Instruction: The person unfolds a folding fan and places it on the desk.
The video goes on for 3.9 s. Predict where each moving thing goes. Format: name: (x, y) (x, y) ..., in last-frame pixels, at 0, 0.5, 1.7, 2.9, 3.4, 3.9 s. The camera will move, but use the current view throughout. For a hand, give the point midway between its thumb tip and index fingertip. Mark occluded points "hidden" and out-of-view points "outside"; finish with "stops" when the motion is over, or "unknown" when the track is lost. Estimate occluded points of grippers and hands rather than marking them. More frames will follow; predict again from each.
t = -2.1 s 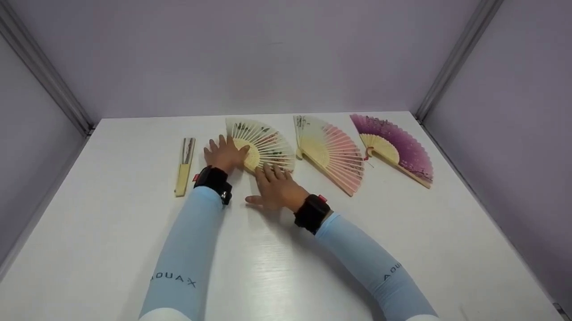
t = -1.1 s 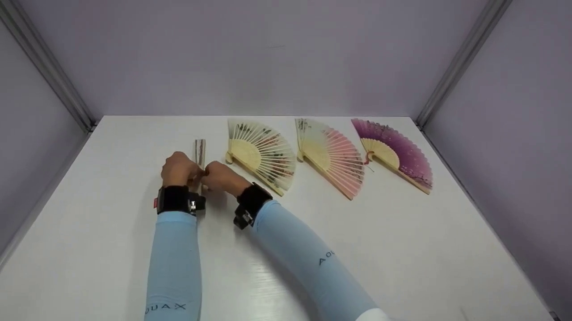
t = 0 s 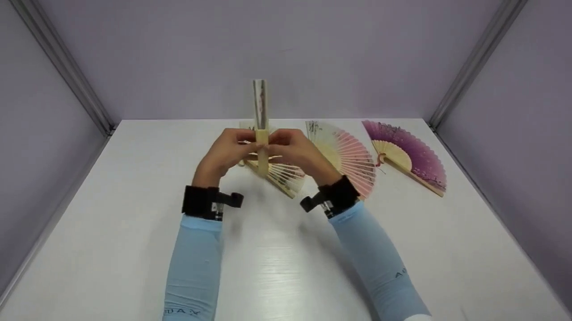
white folding fan with red blossoms: (262, 128) (298, 128) (293, 123) (293, 119) (292, 111) (291, 107)
left hand: (267, 141) (298, 141) (288, 142) (282, 139) (278, 136) (271, 131)
right hand: (264, 146) (298, 142) (300, 144) (303, 137) (310, 131) (315, 129)

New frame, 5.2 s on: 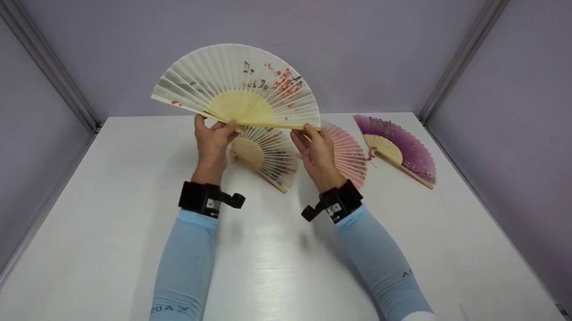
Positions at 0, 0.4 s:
white folding fan with red blossoms: (239, 87) (199, 88)
left hand: (227, 113) (181, 108)
right hand: (306, 125) (261, 149)

